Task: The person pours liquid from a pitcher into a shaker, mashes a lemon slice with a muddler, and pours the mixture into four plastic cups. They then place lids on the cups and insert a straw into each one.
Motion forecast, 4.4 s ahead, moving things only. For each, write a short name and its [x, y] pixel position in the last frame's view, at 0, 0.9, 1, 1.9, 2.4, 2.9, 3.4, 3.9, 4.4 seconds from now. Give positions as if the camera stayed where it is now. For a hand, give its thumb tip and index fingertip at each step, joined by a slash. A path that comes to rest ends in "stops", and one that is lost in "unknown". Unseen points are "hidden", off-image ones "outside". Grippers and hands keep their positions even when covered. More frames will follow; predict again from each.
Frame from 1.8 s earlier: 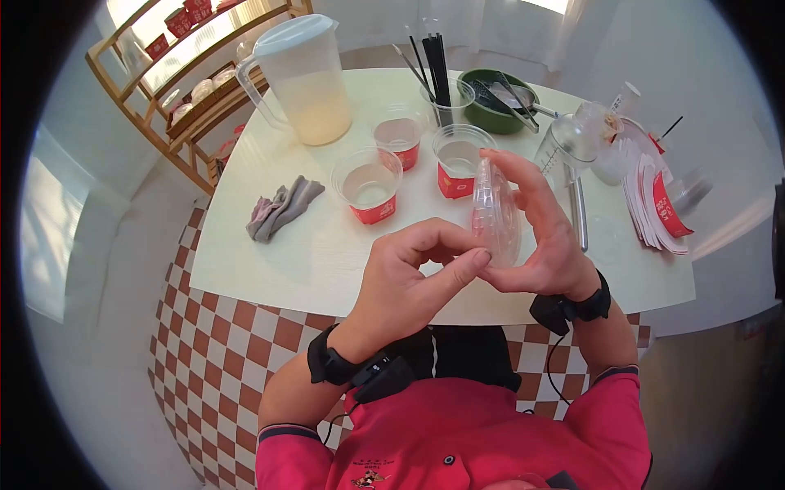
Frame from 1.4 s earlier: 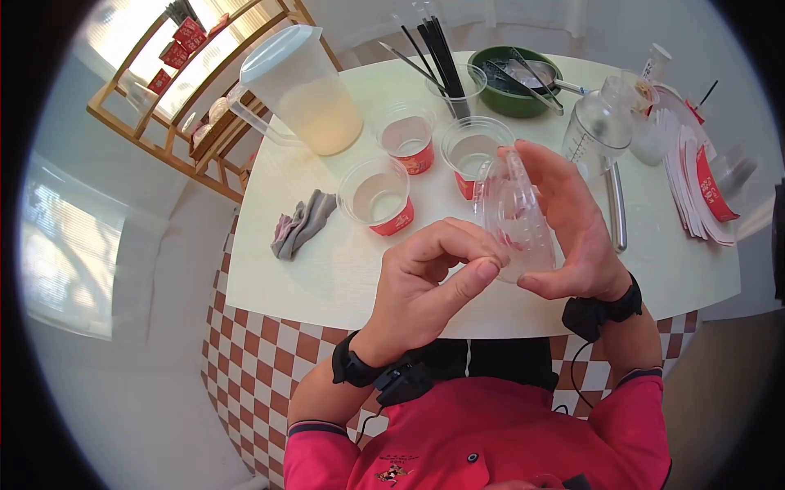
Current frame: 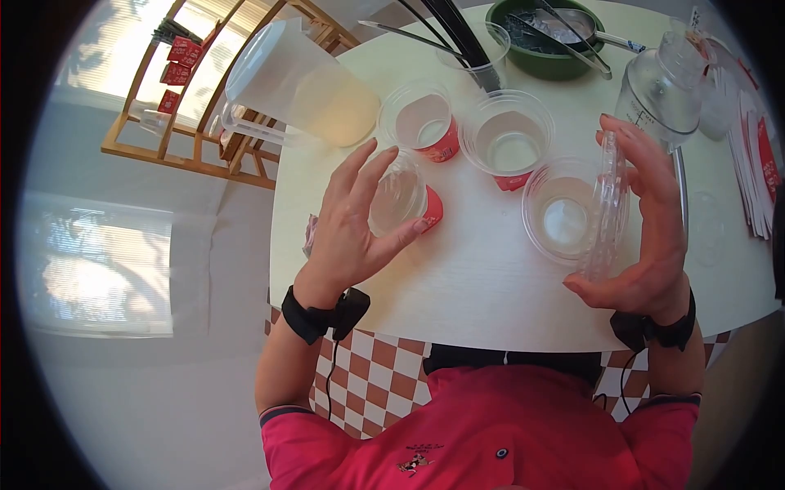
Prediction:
clear plastic cup lid: [601, 206] [609, 205] [617, 202] [411, 107] [425, 113] [432, 116] [422, 124] stops
clear plastic cup lid: [612, 208] [622, 211] [631, 212] [633, 196] [627, 199] [615, 197] [602, 201] [503, 98] [497, 124]
left hand: [419, 218]/[394, 154] [583, 283]/[597, 248] [588, 275]/[598, 257] [389, 78]/[387, 79] [448, 130]/[417, 76] [445, 145]/[425, 76] [563, 186]/[544, 122] [486, 74]/[490, 46] [487, 96]/[496, 67]
right hand: [576, 273]/[621, 136] [577, 274]/[641, 144] [582, 281]/[651, 140] [589, 247]/[647, 121] [592, 253]/[648, 128] [583, 250]/[638, 125] [578, 253]/[627, 136] [598, 240]/[668, 137] [603, 224]/[641, 144]

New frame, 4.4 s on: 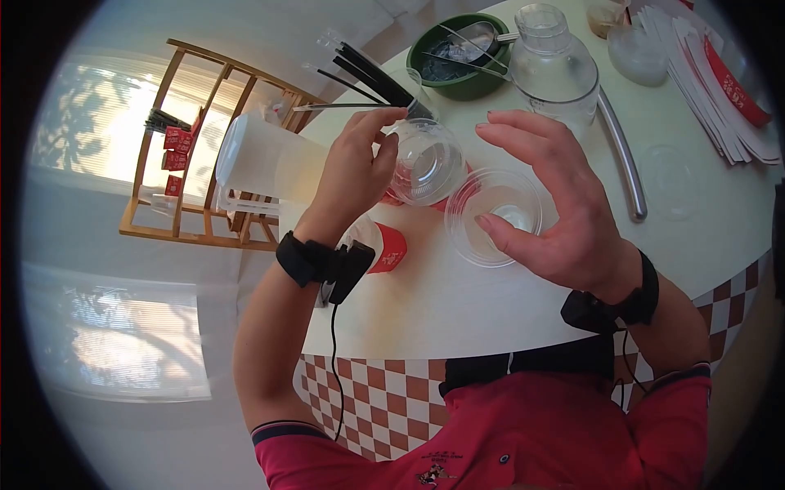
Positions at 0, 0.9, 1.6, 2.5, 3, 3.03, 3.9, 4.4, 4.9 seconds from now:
clear plastic cup lid: [421, 157] [436, 153] [430, 158] [426, 165] stops
clear plastic cup lid: [667, 181] [662, 183] [654, 195] [481, 234] [474, 230] stops
left hand: [398, 138]/[402, 110] [425, 174]/[428, 139] [436, 199]/[442, 162] [442, 206]/[434, 167] [342, 159]/[340, 139] [325, 149]/[324, 132] [325, 36]/[323, 37] [346, 52]/[332, 63] [349, 55]/[339, 53]
right hand: [502, 215]/[489, 132] [659, 221]/[665, 138] [639, 249]/[648, 129] [483, 270]/[458, 207] [462, 285]/[423, 215] [454, 287]/[413, 223] [438, 329]/[384, 260] [430, 319]/[383, 252] [426, 317]/[401, 263]

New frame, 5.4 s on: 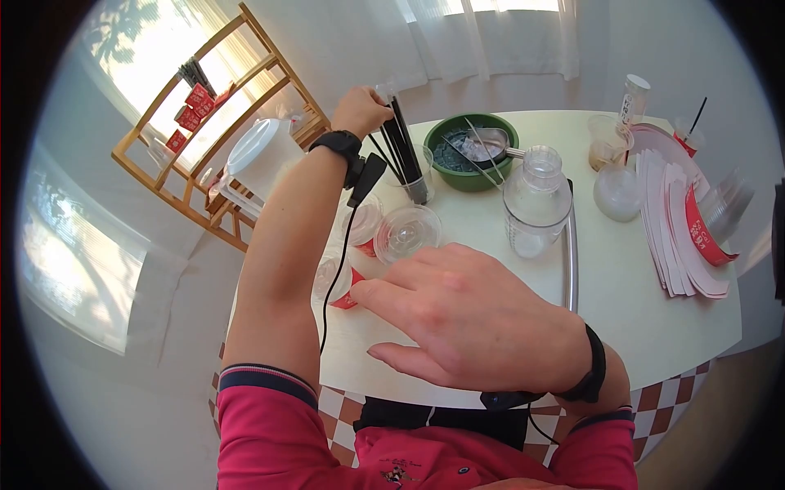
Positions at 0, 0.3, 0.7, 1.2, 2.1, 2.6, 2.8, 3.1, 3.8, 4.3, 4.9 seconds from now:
thin black straw: hidden hidden hidden hidden hidden hidden hidden hidden hidden [348, 123] [334, 183]
left hand: [388, 114]/[380, 110] [384, 113]/[378, 109] [383, 113]/[377, 108] [375, 103]/[369, 99] [380, 122]/[375, 120] [376, 151]/[369, 142] [369, 155]/[365, 148] [368, 167]/[367, 162] [367, 167]/[370, 163] [331, 110]/[334, 103] [341, 126]/[358, 99]
right hand: [387, 349]/[372, 302] [387, 346]/[374, 297] [388, 340]/[370, 286] [395, 314]/[383, 264] [410, 253]/[425, 223] [417, 262]/[423, 222] [412, 258]/[423, 225] [411, 256]/[421, 225] [413, 253]/[423, 220] [412, 237]/[425, 188] [387, 206]/[399, 232]

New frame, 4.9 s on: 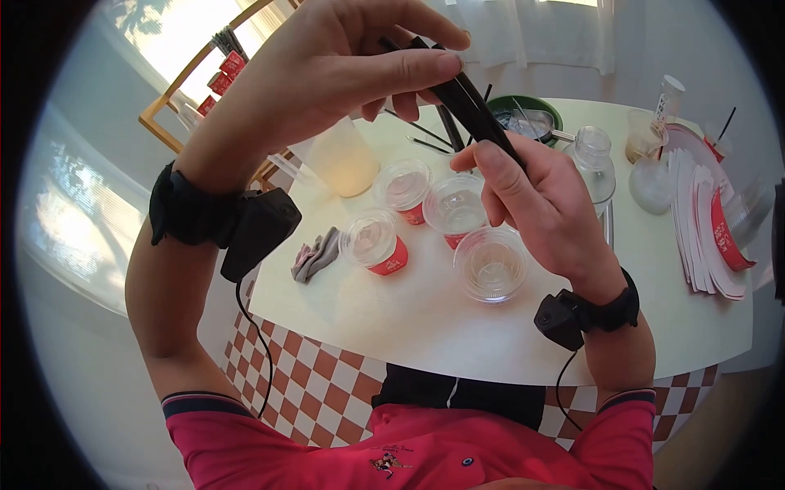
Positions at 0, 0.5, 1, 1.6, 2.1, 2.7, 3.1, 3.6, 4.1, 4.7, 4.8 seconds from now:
thin black straw: [464, 108] [416, 100] [345, 133] [389, 174] stops
thin black straw: hidden hidden hidden hidden [456, 148] [421, 152] [438, 178] [428, 184] stops
thin black straw: hidden hidden hidden hidden hidden hidden hidden hidden [456, 200] [441, 210] [453, 232]
left hand: [448, 69]/[455, 53] [384, 64]/[403, 66] [321, 102]/[327, 104] [376, 146]/[363, 110] [384, 88]/[390, 75] [382, 112]/[383, 109] [418, 152]/[421, 143] [447, 116]/[445, 114] [431, 172]/[429, 170] [427, 198]/[425, 188] [442, 225]/[442, 216]
right hand: [474, 154]/[474, 185] [481, 144]/[465, 177] [560, 89]/[520, 123] [507, 118]/[479, 163] [490, 137]/[472, 167] [546, 95]/[513, 116] [546, 92]/[511, 128] [465, 167]/[471, 208] [520, 101]/[500, 164] [515, 97]/[496, 164] [513, 105]/[496, 167]

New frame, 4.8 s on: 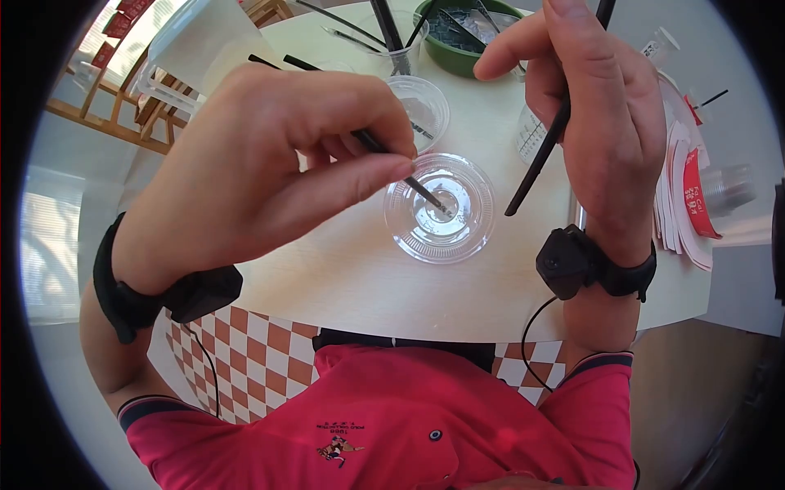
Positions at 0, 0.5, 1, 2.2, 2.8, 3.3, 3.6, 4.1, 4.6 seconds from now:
thin black straw: [399, 171] [422, 194] stops
thin black straw: [559, 120] [502, 114] [203, 129] [268, 161] stops
left hand: [385, 169]/[385, 153] [420, 95]/[424, 38] [150, 98]/[172, 89] [268, 270]/[264, 272] [354, 261]/[344, 260] [359, 263]/[352, 258] [180, 433]/[239, 395] outside/[362, 487] outside/[355, 438]
right hand: outside/[492, 72] [444, 87]/[458, 137] [413, 167]/[439, 154] [397, 258]/[409, 228] [248, 425]/[253, 410] outside/[235, 477] [235, 483]/[247, 472] [272, 298]/[279, 280] [279, 251]/[287, 228]

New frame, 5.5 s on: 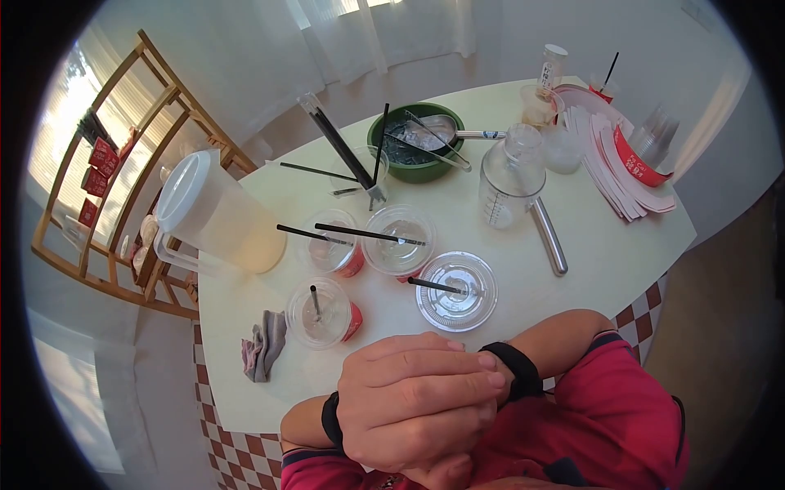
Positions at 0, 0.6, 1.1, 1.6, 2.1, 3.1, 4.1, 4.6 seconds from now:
thin black straw: [314, 235] [314, 235] [314, 235] [314, 235] [314, 235] [304, 185] [308, 163] hidden
thin black straw: [437, 287] [437, 287] [437, 287] [439, 287] [468, 194] hidden hidden hidden
left hand: [475, 466]/[479, 407] [474, 459]/[479, 408] outside/[482, 473] [435, 350]/[416, 303] [426, 324]/[403, 289] [405, 299]/[366, 263] [408, 298]/[365, 260] [405, 308]/[374, 265]
right hand: [364, 350]/[359, 324] [364, 346]/[357, 314] [471, 380]/[463, 335] [446, 305]/[440, 262] [431, 178]/[405, 169] [288, 231]/[301, 222] [243, 129]/[267, 153] [279, 294]/[287, 284]

